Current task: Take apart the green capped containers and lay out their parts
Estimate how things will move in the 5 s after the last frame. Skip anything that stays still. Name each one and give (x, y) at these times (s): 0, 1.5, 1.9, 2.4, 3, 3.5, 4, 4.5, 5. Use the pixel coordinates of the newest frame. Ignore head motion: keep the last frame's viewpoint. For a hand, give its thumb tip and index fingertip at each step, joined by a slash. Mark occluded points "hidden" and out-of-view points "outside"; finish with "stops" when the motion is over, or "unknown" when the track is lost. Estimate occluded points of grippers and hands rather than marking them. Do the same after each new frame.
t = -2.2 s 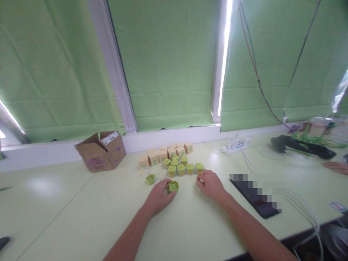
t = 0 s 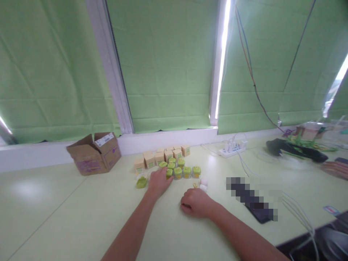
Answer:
green container lid: (170, 172) (179, 210) (178, 209) (179, 201) (184, 196) (185, 200) (185, 200) (185, 199) (189, 197)
clear plastic cup with yellow label: (170, 177) hidden hidden (174, 205) (175, 203) (167, 194) (161, 189) (161, 191) (160, 192)
left hand: (172, 177)/(169, 170) (186, 222)/(186, 208) (186, 220)/(188, 204) (186, 212)/(185, 198) (182, 213)/(180, 198) (170, 197)/(168, 184) (163, 193)/(161, 183) (168, 196)/(173, 181) (179, 205)/(189, 193)
right hand: (184, 206)/(188, 207) (180, 207)/(188, 206) (180, 206)/(186, 205) (183, 196)/(187, 201) (187, 187)/(193, 196) (186, 190)/(194, 199) (186, 191)/(189, 199) (186, 190)/(189, 197) (186, 187)/(187, 193)

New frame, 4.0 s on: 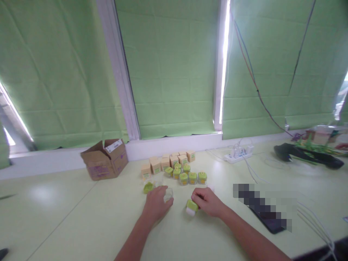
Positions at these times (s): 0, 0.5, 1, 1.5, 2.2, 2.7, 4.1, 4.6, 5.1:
green container lid: (192, 205) (193, 204) (196, 203) (196, 206) (185, 207) (183, 199) stops
white cylindrical roller: (190, 212) (190, 210) (191, 209) (191, 213) (186, 204) (188, 199) (188, 204) (188, 201) (189, 200)
left hand: (170, 198)/(168, 188) (176, 201)/(180, 186) (186, 211)/(196, 198) (188, 216)/(196, 200) (188, 213)/(187, 205) (186, 207)/(186, 193) (184, 205)/(184, 209) (183, 203)/(185, 203) (186, 209)/(190, 197)
right hand: (193, 197)/(196, 204) (193, 195)/(196, 202) (192, 193)/(194, 199) (191, 196)/(192, 203) (189, 208)/(187, 200) (189, 205)/(187, 197) (189, 210)/(185, 205) (187, 209)/(185, 201) (189, 208)/(186, 199)

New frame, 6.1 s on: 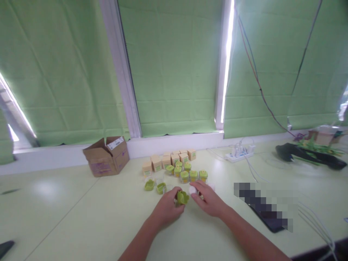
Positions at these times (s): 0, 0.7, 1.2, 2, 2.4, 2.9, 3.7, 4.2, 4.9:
green container lid: (182, 197) (180, 196) (182, 197) (187, 202) (189, 202) (188, 200) stops
white cylindrical roller: (192, 190) (219, 188) stops
left hand: (182, 205)/(184, 197) (180, 204)/(181, 194) (181, 205)/(183, 194) (188, 210)/(191, 194) (190, 212)/(193, 195) (189, 208)/(191, 193) (188, 207)/(192, 193) (189, 210)/(192, 195) (190, 208)/(193, 196)
right hand: (194, 195)/(189, 186) (217, 180)/(216, 178) (218, 181)/(217, 183) (191, 203)/(193, 204) (192, 203)/(193, 205) (191, 201)/(192, 204) (190, 200)/(192, 201) (191, 203)/(192, 204) (194, 202)/(192, 202)

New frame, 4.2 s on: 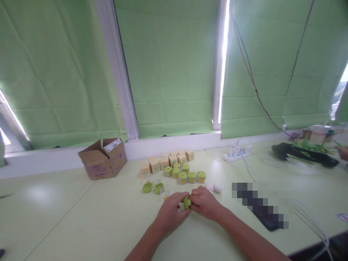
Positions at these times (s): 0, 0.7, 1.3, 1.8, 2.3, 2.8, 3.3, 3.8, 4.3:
green container lid: (187, 203) (187, 201) (183, 197) (181, 198) (180, 198) (175, 196) (172, 195) (158, 180) (158, 180)
left hand: (188, 212)/(191, 196) (188, 210)/(191, 197) (184, 207)/(183, 192) (183, 205)/(179, 197) (182, 204)/(179, 197) (176, 200)/(173, 197) (172, 201)/(171, 193) (185, 208)/(187, 200) (184, 210)/(184, 196)
right hand: (189, 204)/(191, 205) (192, 203)/(190, 203) (199, 186)/(197, 190) (200, 186)/(197, 188) (201, 194)/(202, 196) (200, 193)/(200, 194) (199, 193)/(199, 194) stops

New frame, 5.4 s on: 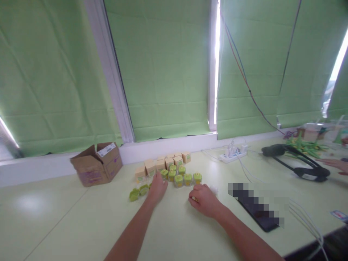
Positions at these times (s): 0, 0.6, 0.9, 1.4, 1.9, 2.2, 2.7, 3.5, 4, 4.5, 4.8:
green container lid: (164, 173) (164, 174) (163, 174) (186, 206) (184, 212) (184, 211) (188, 209) (189, 205) (189, 206) (190, 209) (192, 213)
clear plastic cup with yellow label: (165, 178) (171, 190) (176, 198) (185, 217) (184, 215) (183, 215) (182, 214) (173, 206) (166, 198) stops
white cylindrical roller: hidden hidden hidden hidden hidden hidden hidden (187, 211) (187, 211) (187, 215) (190, 219)
left hand: (166, 181)/(162, 173) (166, 177)/(165, 176) (166, 177)/(163, 175) (185, 214)/(188, 203) (189, 218)/(192, 209) (188, 217)/(191, 210) (187, 219)/(188, 209) (177, 211)/(176, 200) (168, 200)/(167, 187) (183, 217)/(192, 198) (185, 226)/(194, 205)
right hand: (191, 199)/(192, 201) (191, 200)/(191, 202) (189, 200)/(191, 203) (187, 201)/(195, 208) (185, 207)/(191, 211) (186, 206)/(192, 211) (188, 198)/(196, 206) (190, 196)/(197, 204) (190, 196)/(198, 204) (188, 197)/(193, 209) (187, 202)/(192, 210)

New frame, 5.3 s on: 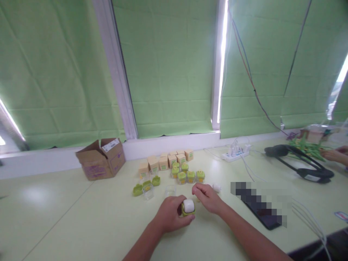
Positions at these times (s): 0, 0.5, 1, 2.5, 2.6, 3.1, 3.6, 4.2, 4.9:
green container lid: (188, 212) (184, 209) (185, 202) (185, 201) (186, 201) (186, 203) (187, 202) (183, 198) (182, 196)
white cylindrical roller: (189, 206) (190, 206) (191, 200) (191, 199) (192, 199) (194, 197) (205, 186) (203, 200) hidden
left hand: (192, 217)/(186, 211) (191, 216)/(183, 212) (188, 209)/(190, 204) (183, 209)/(190, 198) (186, 210)/(191, 198) (190, 208)/(190, 202) (188, 209)/(187, 199) (185, 204)/(183, 196) (182, 205)/(182, 190)
right hand: (193, 189)/(195, 197) (189, 209)/(188, 204) (188, 205)/(188, 200) (187, 205)/(188, 198) (187, 205)/(188, 198) (192, 200)/(190, 195) (203, 184)/(201, 186) (201, 202)/(203, 200) (196, 194)/(200, 195)

